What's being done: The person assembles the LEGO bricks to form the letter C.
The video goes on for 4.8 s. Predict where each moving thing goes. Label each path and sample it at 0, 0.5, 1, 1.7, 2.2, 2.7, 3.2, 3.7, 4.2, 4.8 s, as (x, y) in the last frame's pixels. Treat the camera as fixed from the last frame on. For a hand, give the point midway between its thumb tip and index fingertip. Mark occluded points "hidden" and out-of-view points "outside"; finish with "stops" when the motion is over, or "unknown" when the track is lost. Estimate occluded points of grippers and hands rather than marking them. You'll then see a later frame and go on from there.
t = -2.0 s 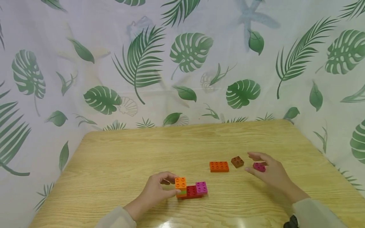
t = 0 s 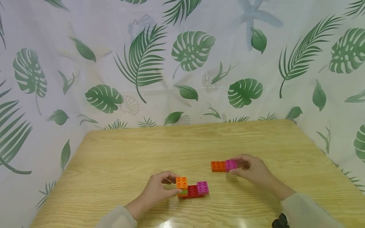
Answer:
magenta square LEGO brick: (231, 165) (204, 170) (186, 175) (181, 180) stops
right hand: (232, 161) (207, 166) (191, 172) (186, 176) (187, 177) (187, 176) (187, 176) (196, 170) (212, 161) (220, 161)

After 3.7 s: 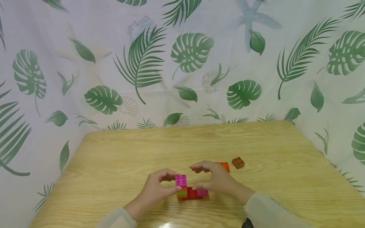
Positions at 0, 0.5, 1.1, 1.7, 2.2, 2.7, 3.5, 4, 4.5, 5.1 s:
long orange LEGO brick: (223, 167) (223, 167) (219, 167) (215, 164) (199, 166) (193, 174) stops
right hand: (196, 171) (212, 162) (219, 162) (215, 160) (200, 163) (194, 170) (192, 173) stops

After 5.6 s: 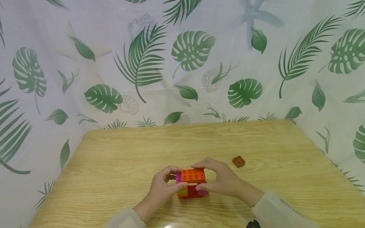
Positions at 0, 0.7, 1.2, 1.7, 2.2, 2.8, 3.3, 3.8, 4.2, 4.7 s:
brown square LEGO brick: (238, 161) (238, 161) (238, 161) (239, 161) (238, 161) (222, 170) (210, 177) (209, 178) stops
right hand: (198, 171) (226, 158) (237, 156) (238, 156) (236, 157) (222, 165) (211, 173) (208, 174) stops

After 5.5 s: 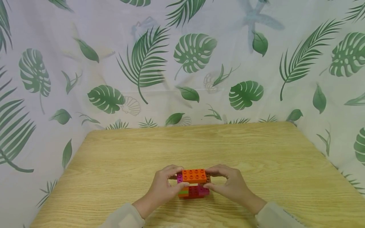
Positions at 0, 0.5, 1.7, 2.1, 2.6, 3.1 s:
magenta square LEGO brick: (180, 179) (180, 179) (180, 179) (180, 181) (182, 181) (184, 172)
long orange LEGO brick: (194, 176) (194, 176) (194, 176) (194, 176) (194, 174) (194, 167)
left hand: (194, 171) (194, 171) (194, 171) (190, 175) (188, 179) (187, 178)

